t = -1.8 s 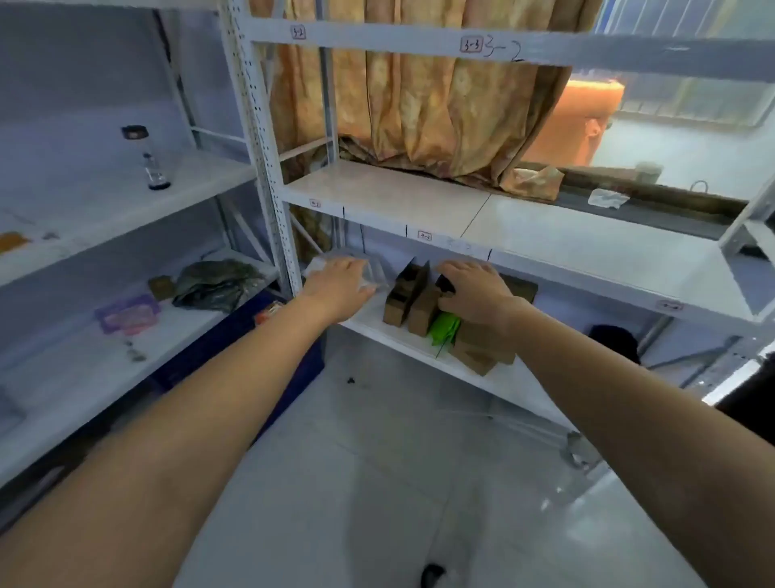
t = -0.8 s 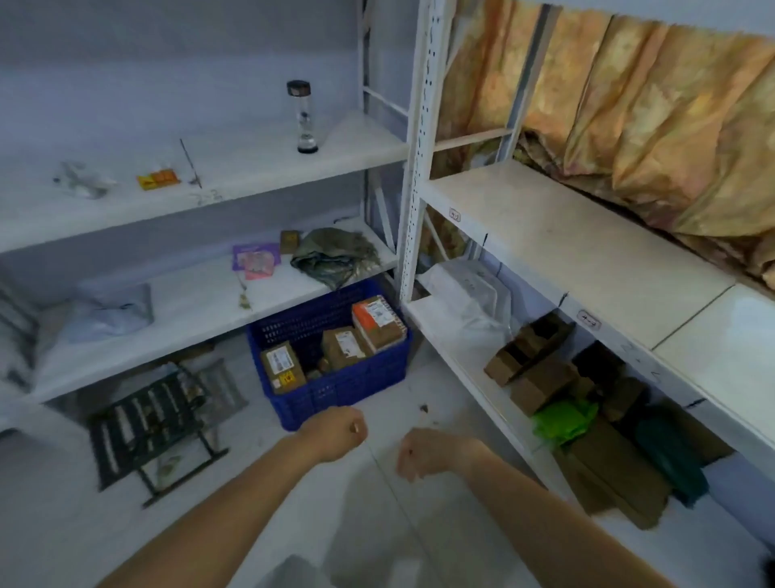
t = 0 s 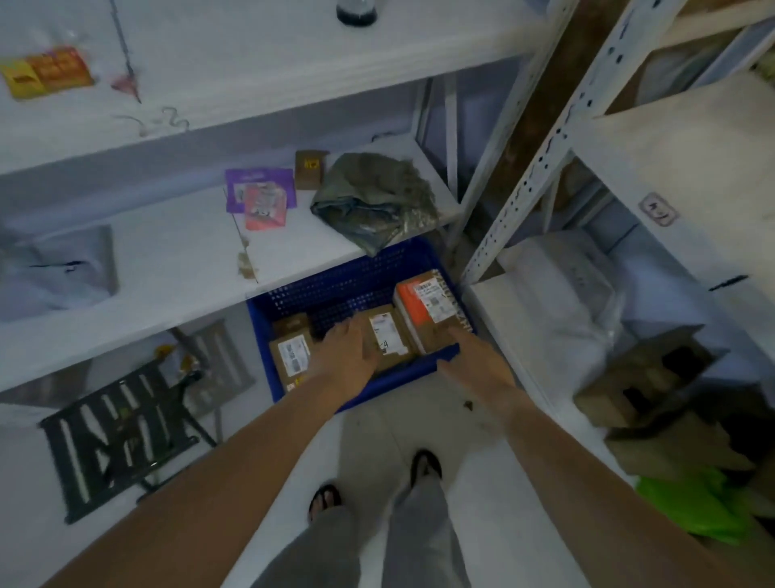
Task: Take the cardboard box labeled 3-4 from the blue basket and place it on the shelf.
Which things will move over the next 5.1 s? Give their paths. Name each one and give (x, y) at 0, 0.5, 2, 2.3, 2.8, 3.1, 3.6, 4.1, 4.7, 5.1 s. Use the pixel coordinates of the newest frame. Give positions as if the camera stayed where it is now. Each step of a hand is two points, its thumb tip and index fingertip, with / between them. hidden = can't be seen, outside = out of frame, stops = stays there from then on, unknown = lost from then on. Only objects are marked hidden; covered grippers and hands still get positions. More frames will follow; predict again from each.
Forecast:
orange and brown cardboard box labeled 3-4: (432, 309) (432, 309) (467, 189) hidden hidden hidden hidden hidden hidden hidden
left hand: (375, 346)/(362, 307) (431, 349)/(415, 316) (413, 299)/(431, 179) unknown
right hand: (437, 360)/(444, 325) (466, 343)/(469, 309) (499, 259)/(518, 201) unknown

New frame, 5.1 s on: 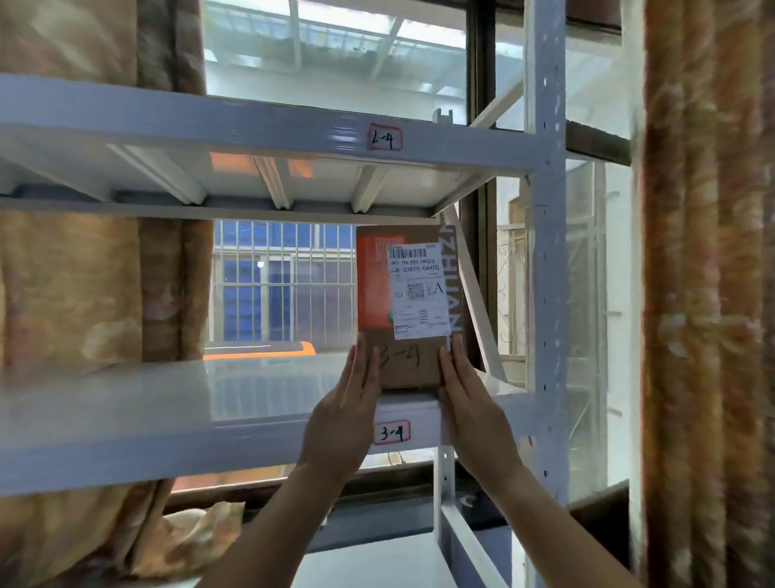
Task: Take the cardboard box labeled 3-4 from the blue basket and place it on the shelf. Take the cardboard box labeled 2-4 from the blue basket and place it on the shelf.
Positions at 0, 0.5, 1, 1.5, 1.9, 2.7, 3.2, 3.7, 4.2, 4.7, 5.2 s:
left hand: (352, 410)/(371, 348) (392, 411)/(377, 376) (389, 418)/(376, 372) (376, 445)/(363, 395) (117, 564)/(120, 485) unknown
right hand: (434, 397)/(445, 346) (435, 398)/(446, 360) (436, 405)/(444, 365) (423, 437)/(410, 390) (242, 531)/(204, 464) unknown

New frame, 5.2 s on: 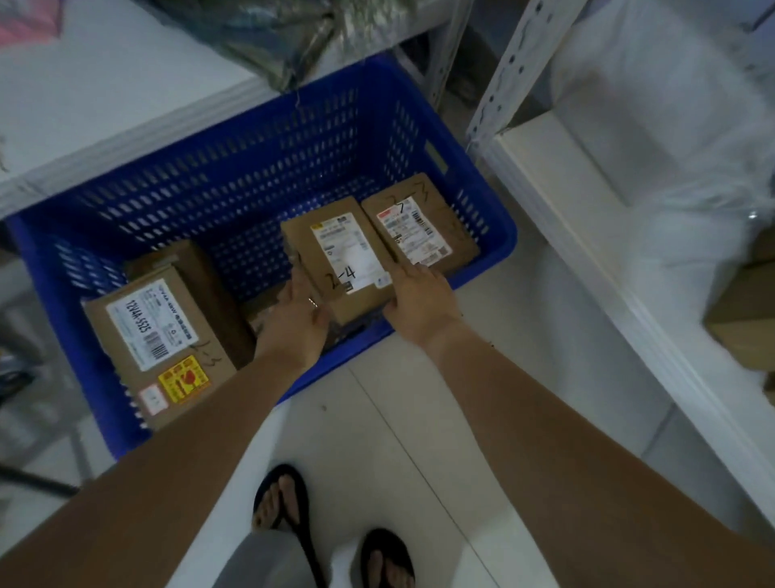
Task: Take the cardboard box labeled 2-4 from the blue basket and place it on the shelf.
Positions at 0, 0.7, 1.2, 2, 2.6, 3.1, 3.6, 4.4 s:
brown cardboard box labeled 2-4: (340, 261) (341, 260) (330, 239) hidden hidden hidden hidden hidden
left hand: (325, 303)/(294, 261) (340, 310)/(304, 296) (305, 296)/(286, 226) unknown
right hand: (389, 297)/(387, 259) (382, 298)/(397, 274) (382, 270)/(369, 225) unknown

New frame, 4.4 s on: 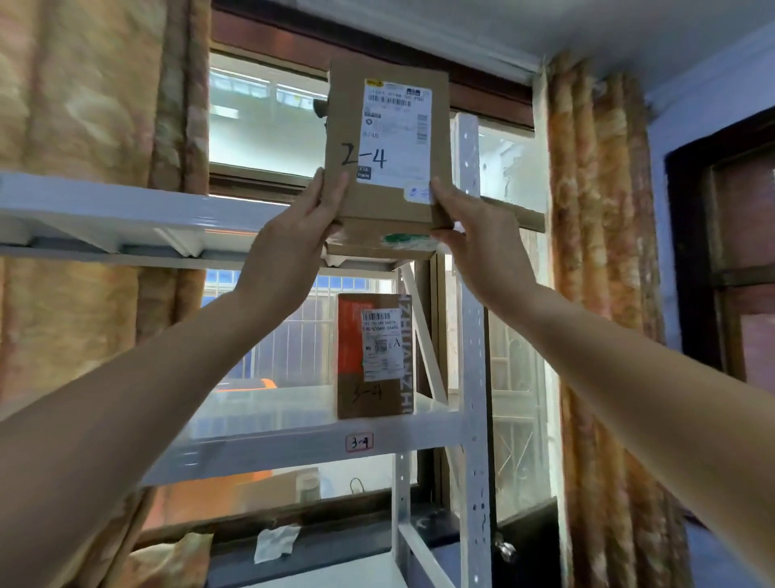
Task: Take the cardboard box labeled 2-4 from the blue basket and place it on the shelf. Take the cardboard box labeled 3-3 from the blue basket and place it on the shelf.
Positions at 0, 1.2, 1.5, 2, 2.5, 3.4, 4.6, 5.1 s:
brown cardboard box labeled 2-4: (386, 155) (372, 161) (374, 170) (376, 172) (373, 175) (372, 199) hidden hidden
left hand: (323, 225)/(343, 168) (323, 216)/(340, 168) (342, 212)/(345, 173) (348, 220)/(343, 190) (338, 217)/(334, 200) (293, 303)/(298, 271) unknown
right hand: (438, 223)/(424, 175) (391, 206)/(389, 176) (388, 214)/(399, 181) (384, 223)/(392, 193) (388, 224)/(389, 194) (322, 305)/(308, 269) unknown

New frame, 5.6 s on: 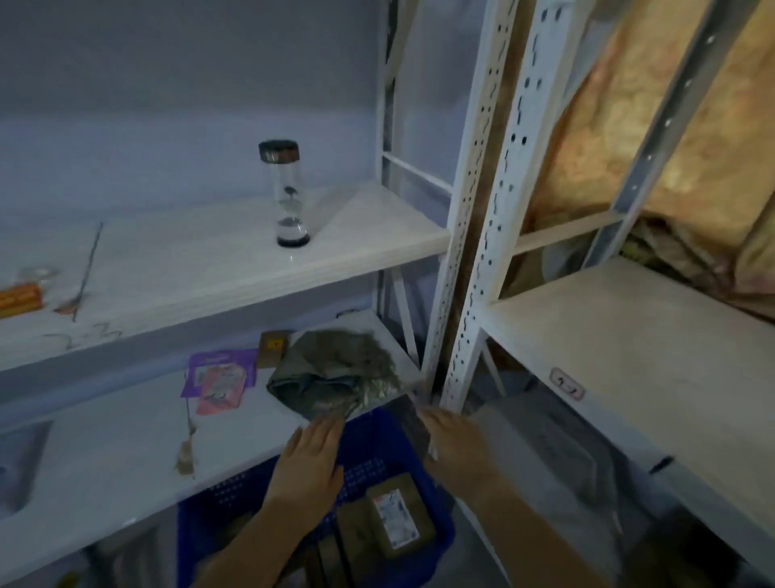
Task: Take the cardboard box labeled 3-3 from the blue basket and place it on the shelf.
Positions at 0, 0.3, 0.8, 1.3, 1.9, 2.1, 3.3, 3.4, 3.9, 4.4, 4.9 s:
taped brown cardboard box labeled 3-3: (400, 515) (400, 515) (395, 518) (387, 510) (375, 448) (372, 375) hidden hidden hidden hidden hidden
left hand: (342, 461)/(342, 413) (375, 518)/(381, 479) (392, 551)/(388, 510) (382, 536)/(377, 498) (360, 471)/(369, 422) (341, 419)/(354, 357) unknown
right hand: (424, 440)/(414, 401) (422, 556)/(422, 497) (423, 533)/(419, 500) (402, 522)/(401, 501) (398, 460)/(387, 421) (408, 403)/(387, 358) unknown

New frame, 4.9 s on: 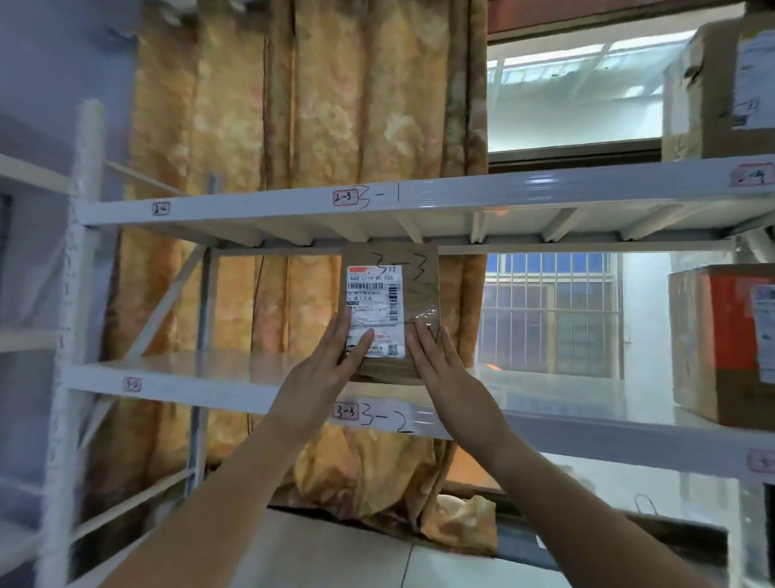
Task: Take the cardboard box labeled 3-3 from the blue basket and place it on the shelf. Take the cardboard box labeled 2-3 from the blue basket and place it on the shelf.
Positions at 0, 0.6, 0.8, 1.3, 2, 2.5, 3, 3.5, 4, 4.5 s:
taped brown cardboard box labeled 3-3: (390, 312) (364, 328) (365, 330) (364, 338) (362, 336) (365, 335) (365, 335) hidden hidden hidden
left hand: (312, 396)/(368, 330) (313, 397)/(343, 341) (305, 397)/(341, 344) (315, 397)/(340, 358) (337, 396)/(338, 376) (322, 392)/(324, 370) (126, 471)/(129, 431) outside outside outside
right hand: (466, 388)/(415, 330) (401, 395)/(373, 342) (400, 402)/(372, 348) (398, 413)/(378, 364) (379, 411)/(385, 391) (371, 420)/(369, 390) (257, 470)/(246, 431) outside outside outside

